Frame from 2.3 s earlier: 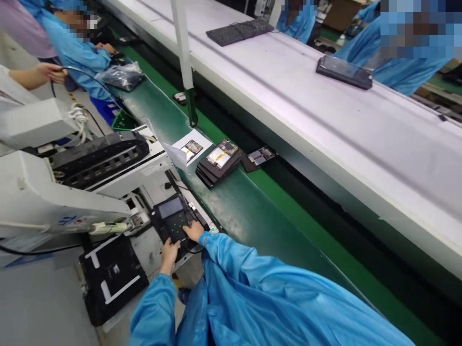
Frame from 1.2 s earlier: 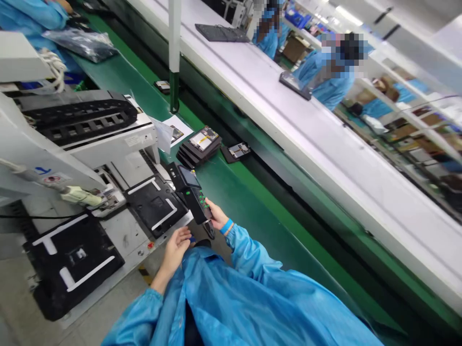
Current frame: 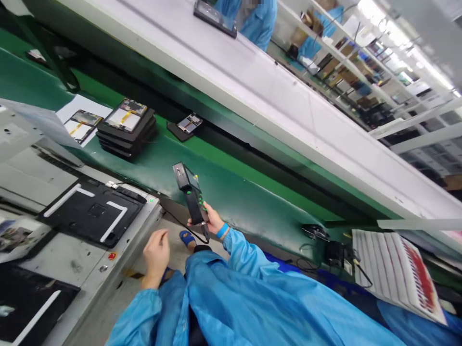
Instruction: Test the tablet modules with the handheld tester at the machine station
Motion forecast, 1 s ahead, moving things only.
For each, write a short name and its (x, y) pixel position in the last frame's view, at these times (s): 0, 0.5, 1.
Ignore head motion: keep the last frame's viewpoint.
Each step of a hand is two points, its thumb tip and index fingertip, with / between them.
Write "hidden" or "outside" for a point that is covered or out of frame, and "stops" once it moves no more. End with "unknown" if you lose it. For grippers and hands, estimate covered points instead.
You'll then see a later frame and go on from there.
black handheld tester with green buttons and cable: (191, 193) (220, 178) (213, 181)
right hand: (204, 201)/(193, 208) (230, 184)/(222, 188) (223, 186)/(215, 191)

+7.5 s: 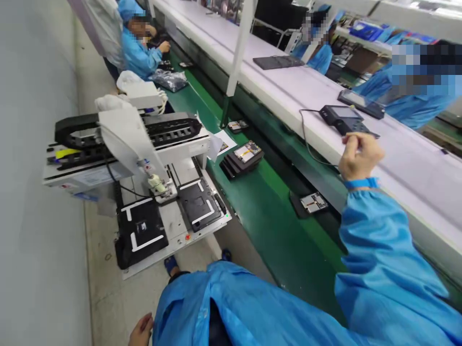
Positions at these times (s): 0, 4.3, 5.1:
left hand: (150, 316)/(150, 315) (166, 261)/(163, 270) (162, 290)/(161, 297)
right hand: (345, 140)/(336, 138) (164, 183)/(160, 175) (156, 176)/(158, 165)

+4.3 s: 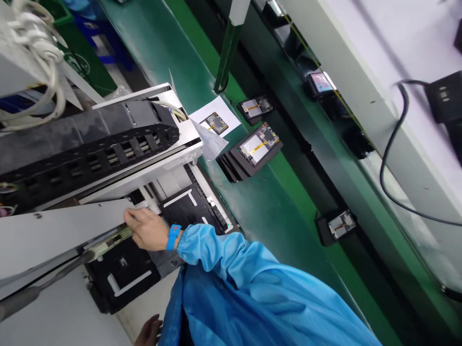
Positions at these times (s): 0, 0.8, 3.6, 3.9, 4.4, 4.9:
left hand: (159, 315)/(158, 316) (160, 342)/(162, 336) unknown
right hand: (132, 231)/(123, 216) (113, 228)/(114, 201) (152, 226)/(146, 222) (152, 228)/(149, 224) (196, 169)/(197, 164) (263, 173)/(256, 170)

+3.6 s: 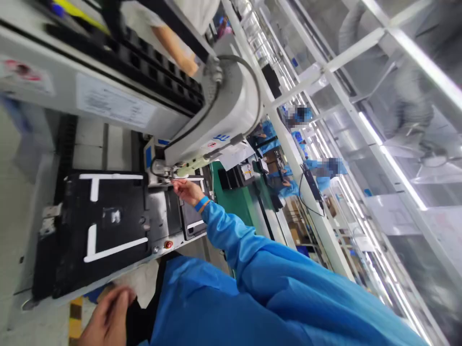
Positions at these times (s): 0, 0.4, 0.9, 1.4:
right hand: (177, 187)/(175, 180) (174, 189)/(174, 184) (208, 166)/(208, 164) (265, 175)/(261, 173)

